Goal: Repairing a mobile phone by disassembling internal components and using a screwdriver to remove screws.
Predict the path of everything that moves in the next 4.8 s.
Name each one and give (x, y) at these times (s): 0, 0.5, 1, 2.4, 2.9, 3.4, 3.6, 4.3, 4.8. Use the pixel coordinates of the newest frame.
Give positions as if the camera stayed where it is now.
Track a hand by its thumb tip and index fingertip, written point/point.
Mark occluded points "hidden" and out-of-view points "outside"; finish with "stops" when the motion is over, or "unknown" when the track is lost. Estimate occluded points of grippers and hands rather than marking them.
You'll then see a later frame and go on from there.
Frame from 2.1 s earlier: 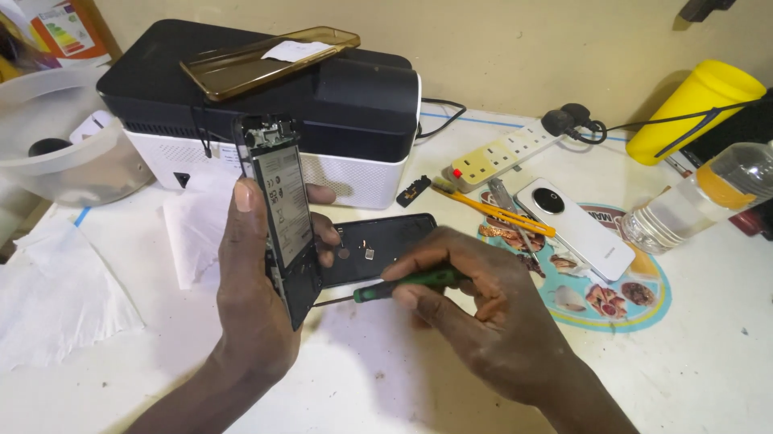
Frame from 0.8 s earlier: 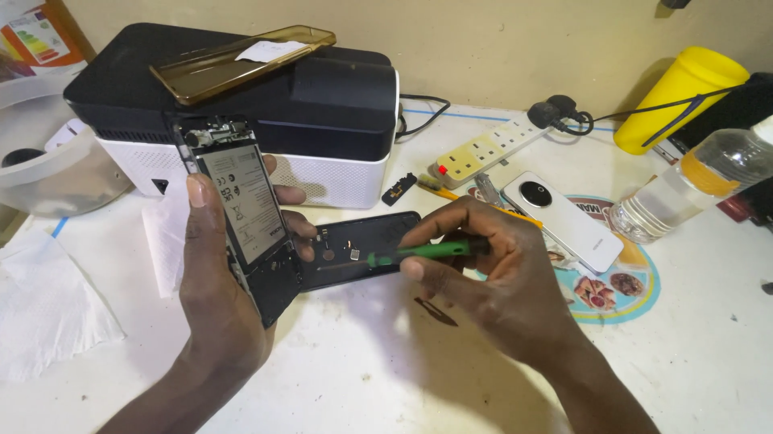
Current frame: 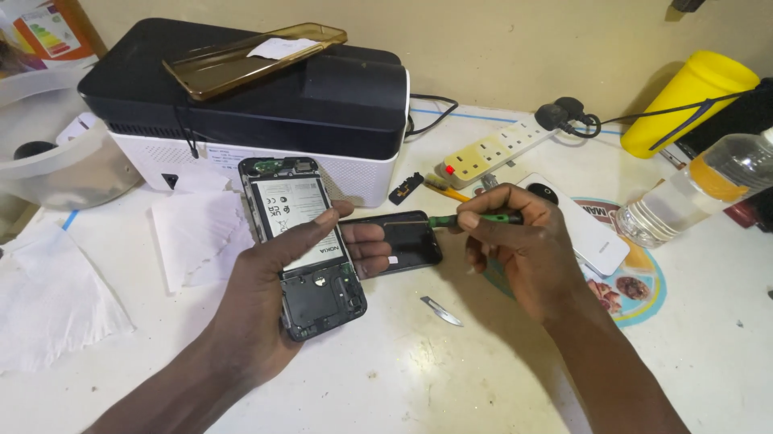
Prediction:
opened Nokia phone body: (302, 246) (306, 246) (301, 242) (273, 223) (266, 222) (259, 222) (259, 220) (246, 215) (295, 241)
green-handled screwdriver: (452, 221) (447, 228) (454, 218) (352, 317) (368, 307) (377, 297) (376, 294) (420, 247) (434, 226)
black motherboard cover plate: (324, 300) (327, 299) (324, 299) (298, 284) (293, 280) (294, 283) (294, 279) (291, 278) (323, 300)
left hand: (331, 214)/(357, 203) (324, 207)/(357, 207) (328, 211)/(356, 196) (304, 196)/(322, 172) (300, 196)/(307, 175) (300, 198)/(301, 178) (302, 199)/(300, 177) (290, 195)/(295, 179) (317, 201)/(349, 202)
right hand: (463, 220)/(468, 218) (448, 229)/(455, 224) (451, 228)/(470, 209) (360, 325)/(352, 310) (371, 303)/(367, 299) (379, 306)/(367, 284) (379, 305)/(372, 280) (422, 261)/(423, 240) (443, 226)/(442, 223)

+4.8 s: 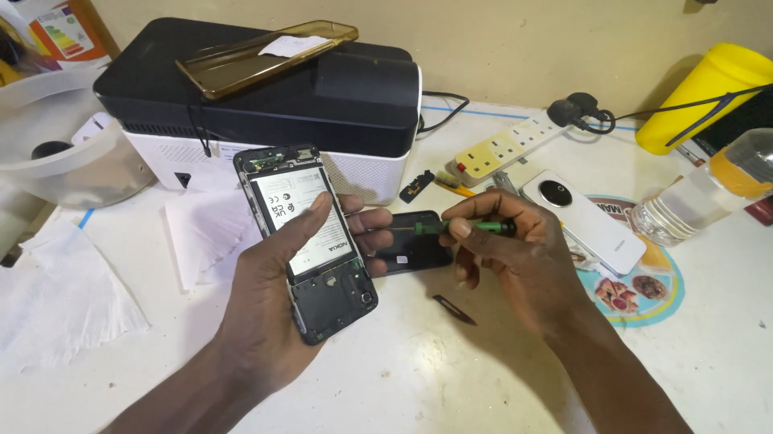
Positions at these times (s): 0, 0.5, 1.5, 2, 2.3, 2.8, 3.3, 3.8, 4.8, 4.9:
opened Nokia phone body: (306, 241) (297, 236) (285, 222) (279, 219) (278, 218) (271, 214) (276, 215) (273, 214) (252, 215) (251, 215)
green-handled screwdriver: (444, 227) (457, 247) (424, 287) (409, 281) (410, 278) (407, 267) stops
black motherboard cover plate: (333, 301) (328, 289) (318, 281) (312, 278) (312, 278) (308, 275) (312, 276) (311, 277) (306, 262) (306, 261)
left hand: (327, 201)/(359, 202) (320, 195)/(351, 189) (309, 186)/(341, 170) (313, 194)/(328, 166) (318, 193)/(327, 168) (320, 195)/(317, 165) (325, 196)/(316, 167) (324, 198)/(315, 167) (306, 192)/(279, 165) (304, 188)/(279, 168)
right hand: (454, 226)/(453, 223) (453, 249)/(467, 237) (407, 288)/(423, 280) (407, 279)/(404, 288) (399, 289)/(394, 260) (418, 272)/(402, 253) (412, 276)/(418, 241) (410, 268)/(415, 243) (425, 279)/(402, 262) (425, 278)/(401, 261)

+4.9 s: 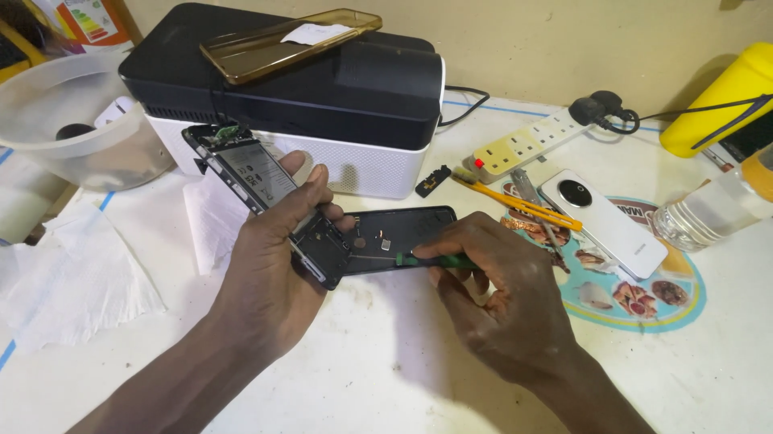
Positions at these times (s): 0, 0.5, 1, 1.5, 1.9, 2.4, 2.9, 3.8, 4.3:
opened Nokia phone body: (268, 203) (309, 219) (313, 224) (303, 208) stops
green-handled screwdriver: (426, 259) (453, 233) (482, 218) (488, 222) (462, 266) (457, 263) (456, 264) (434, 258) (435, 258)
black motherboard cover plate: (321, 251) (337, 279) (349, 277) (337, 270) stops
left hand: (322, 177)/(297, 156) (335, 176)/(360, 172) (347, 183)/(358, 181) (328, 171)/(358, 151) (326, 171)/(359, 154) (325, 170)/(358, 152) (326, 172)/(356, 154) (338, 185)/(350, 154) (339, 186)/(348, 154)
right hand: (441, 273)/(417, 255) (458, 245)/(450, 227) (484, 224)/(485, 210) (484, 229)/(500, 211) (448, 265)/(457, 260) (446, 260)/(454, 259) (447, 261)/(454, 260) (441, 257)/(424, 249) (437, 253)/(439, 258)

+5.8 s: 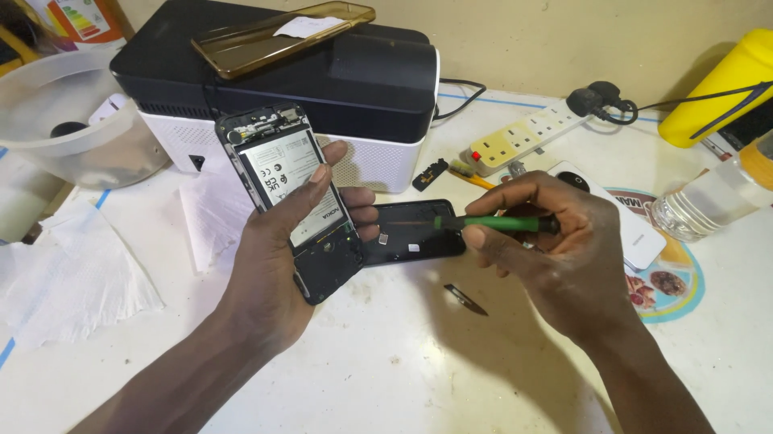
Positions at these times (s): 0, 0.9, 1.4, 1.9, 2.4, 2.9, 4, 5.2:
opened Nokia phone body: (291, 203) (315, 218) (314, 213) (315, 212) (313, 211) (316, 213) (316, 216) (316, 221)
green-handled screwdriver: (471, 223) (501, 214) (429, 240) (406, 270) (395, 265) (415, 261) (414, 262) (468, 191)
black motherboard cover plate: (327, 263) (342, 274) (337, 273) (339, 276) (338, 277) (338, 278) (339, 279) (349, 272)
left hand: (325, 173)/(345, 149) (333, 174)/(368, 167) (334, 173)/(367, 163) (331, 170)/(371, 161) (342, 179)/(368, 161) (344, 183)/(361, 158) (344, 185)/(356, 162) (319, 174)/(357, 174)
right hand: (467, 231)/(478, 215) (496, 219)/(508, 215) (423, 252)/(419, 225) (406, 275)/(403, 254) (405, 272)/(398, 259) (415, 273)/(411, 244) (420, 261)/(425, 242) (490, 211)/(486, 183)

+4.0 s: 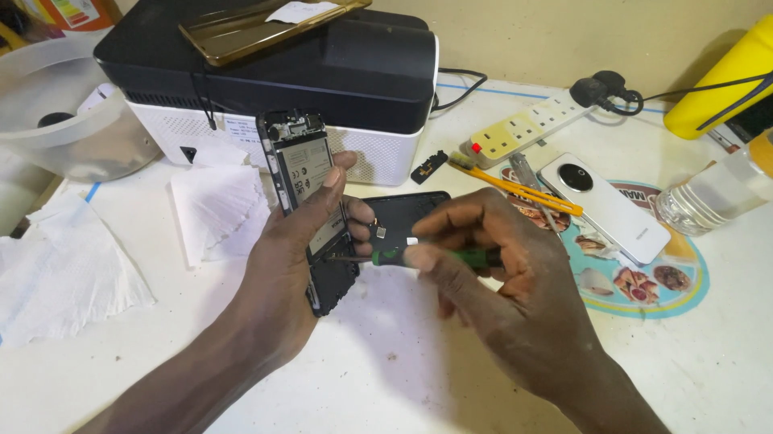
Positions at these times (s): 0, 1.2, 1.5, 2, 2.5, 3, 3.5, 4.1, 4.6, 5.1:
opened Nokia phone body: (309, 210) (310, 215) (315, 218) (331, 228) (350, 240) (385, 280) (405, 293) (407, 297) (403, 307) (405, 309)
green-handled screwdriver: (411, 258) (467, 183) (407, 259) (441, 262) (510, 199) (523, 183) (503, 214) (490, 225) (503, 234) (508, 238)
black motherboard cover plate: (333, 275) (341, 269) (343, 276) (356, 249) (476, 224) (451, 196) stops
left hand: (338, 178)/(352, 154) (311, 166)/(352, 166) (316, 165)/(361, 168) (337, 173)/(386, 176) (374, 211)/(401, 184) (415, 257)/(429, 223) (435, 266)/(448, 246) (424, 268)/(447, 230) (416, 254)/(451, 258) (408, 239)/(446, 233)
right hand: (417, 256)/(422, 237) (490, 204)/(487, 175) (371, 308)/(369, 243) (420, 255)/(399, 234) (494, 208)/(518, 234) (488, 199)/(487, 189) (450, 214)/(455, 204) (446, 214)/(447, 199) (444, 230)/(442, 216) (443, 231)/(444, 222)

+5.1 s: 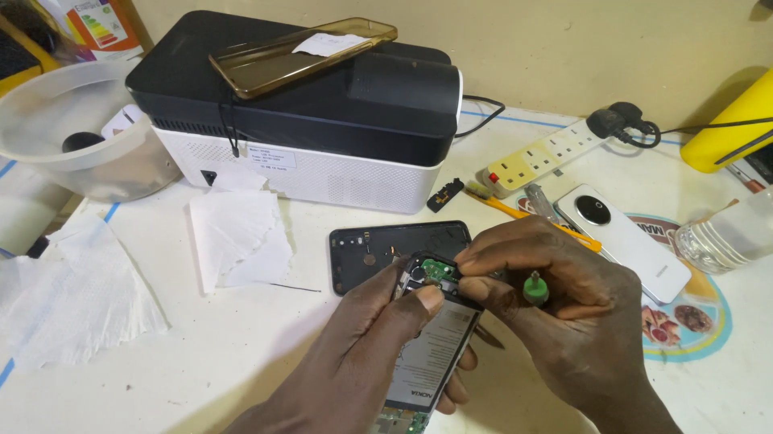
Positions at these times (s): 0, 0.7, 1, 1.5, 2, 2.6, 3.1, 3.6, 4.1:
opened Nokia phone body: (425, 356) (421, 363) (418, 362) (428, 370) (423, 369) (426, 374) (433, 375) (432, 378) (419, 367)
green-handled screwdriver: (535, 288) (507, 321) (512, 317) (511, 271) (516, 270) (510, 279) (524, 280) (522, 281) (490, 268)
left hand: (430, 283)/(467, 275) (429, 286)/(466, 322) (429, 284)/(468, 321) (430, 285)/(469, 306) (428, 270)/(476, 244) (427, 287)/(474, 279) (422, 339)/(479, 289) (425, 308)/(472, 315) (421, 275)/(469, 281)
right hand: (466, 276)/(468, 267) (454, 298)/(459, 290) (450, 299)/(455, 283) (452, 293)/(458, 304) (480, 284)/(449, 275) (460, 299)/(466, 298) (462, 300)/(475, 305) (460, 302)/(475, 310) (463, 286)/(456, 294)

